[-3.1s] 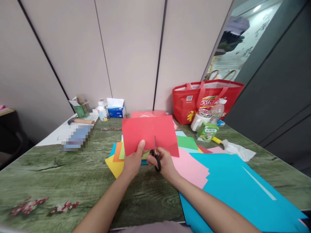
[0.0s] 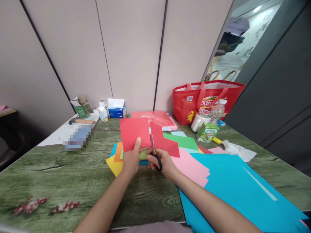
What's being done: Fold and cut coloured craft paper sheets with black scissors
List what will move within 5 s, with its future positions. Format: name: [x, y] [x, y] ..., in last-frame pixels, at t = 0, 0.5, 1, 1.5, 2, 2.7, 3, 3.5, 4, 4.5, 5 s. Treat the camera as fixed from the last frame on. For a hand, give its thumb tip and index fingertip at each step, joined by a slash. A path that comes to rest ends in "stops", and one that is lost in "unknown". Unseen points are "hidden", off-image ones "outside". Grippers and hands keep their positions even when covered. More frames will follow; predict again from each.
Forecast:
black-handled scissors: [155, 153] [154, 153] [173, 139] [172, 139] [173, 139] [174, 137] [175, 137] [175, 139] [163, 149] [148, 163] [148, 162]
small red paper square: [135, 134] [127, 134] [158, 137] [163, 142] hidden hidden hidden hidden hidden [165, 145] [165, 145]
long red paper sheet: [164, 142] [161, 144] [161, 144] [146, 142] [156, 140] [154, 136] [159, 144] [165, 159] [160, 147] [134, 130] [132, 128]
left hand: [141, 138]/[139, 136] [139, 140]/[132, 136] [153, 150]/[152, 148] [153, 162]/[152, 153] [149, 151]/[152, 142] [140, 144]/[145, 135] [142, 144]/[147, 135] [145, 149]/[147, 138] [151, 147]/[153, 143] [133, 134]/[137, 136] [137, 134]/[144, 137]
right hand: [146, 155]/[148, 155] [148, 157]/[148, 154] [166, 137]/[169, 134] [170, 141]/[170, 136] [171, 141]/[171, 135] [167, 134]/[164, 136] [165, 138]/[165, 136] [166, 138]/[164, 135] [162, 140]/[165, 137] [143, 171]/[141, 166] [140, 171]/[142, 161]

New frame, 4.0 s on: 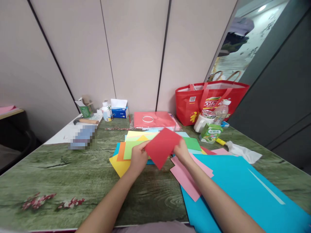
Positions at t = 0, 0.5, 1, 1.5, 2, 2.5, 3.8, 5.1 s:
black-handled scissors: [165, 149] [151, 162] [151, 161] [153, 158] stops
long red paper sheet: [163, 146] [137, 129] [135, 127] [141, 131] [142, 132] stops
left hand: [153, 147]/[156, 142] [136, 133]/[140, 135] [140, 134]/[147, 136] [145, 137]/[142, 136] [148, 139]/[144, 141] [148, 138]/[146, 139] [149, 138]/[147, 141] [146, 137]/[147, 137]
right hand: [165, 139]/[167, 137] [146, 170]/[143, 165] [143, 170]/[144, 160] [144, 165]/[149, 155] stops

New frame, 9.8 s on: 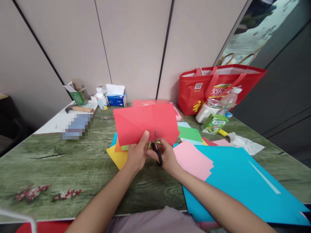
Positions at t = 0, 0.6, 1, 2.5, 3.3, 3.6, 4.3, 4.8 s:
long red paper sheet: [146, 124] [147, 124] [148, 124] [149, 125] [149, 125] [149, 124] [154, 125] [154, 125]
left hand: [149, 131]/[148, 126] [151, 131]/[153, 130] [151, 131]/[152, 129] [152, 132]/[151, 132] [152, 133]/[151, 134] [153, 132]/[151, 131] [153, 134]/[150, 131] [154, 135]/[151, 135]

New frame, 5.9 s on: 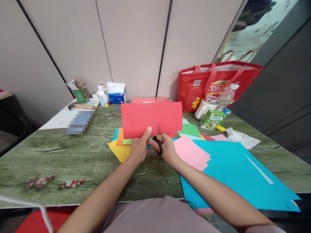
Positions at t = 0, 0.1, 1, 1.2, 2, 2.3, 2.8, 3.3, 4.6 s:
black-handled scissors: [158, 140] [158, 140] [159, 140] [159, 140] [160, 139] [160, 139] [166, 138] [173, 128] [152, 145]
long red paper sheet: [152, 120] [152, 120] [154, 121] [154, 121] [156, 121] [156, 121] [133, 115] [159, 147] [129, 115]
left hand: [153, 128]/[150, 129] [153, 128]/[150, 129] [154, 129]/[152, 133] [154, 129]/[152, 133] [154, 130]/[151, 132] [154, 130]/[151, 131] [139, 120]/[136, 122] [153, 133]/[152, 137] [135, 116]/[133, 112]
right hand: [148, 142]/[152, 140] [148, 141]/[152, 140] [148, 141]/[151, 139] [148, 140]/[150, 138] [149, 140]/[153, 148] [149, 140]/[154, 147] [162, 142]/[157, 139] [165, 125]/[162, 125] [145, 152]/[144, 146]

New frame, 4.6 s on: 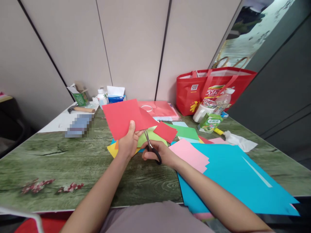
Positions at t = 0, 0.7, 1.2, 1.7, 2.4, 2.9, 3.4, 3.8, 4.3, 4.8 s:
long red paper sheet: [128, 118] [136, 121] stops
left hand: [135, 119]/[133, 115] [147, 129]/[142, 128] stops
right hand: [144, 156]/[143, 149] [145, 153]/[146, 145] stops

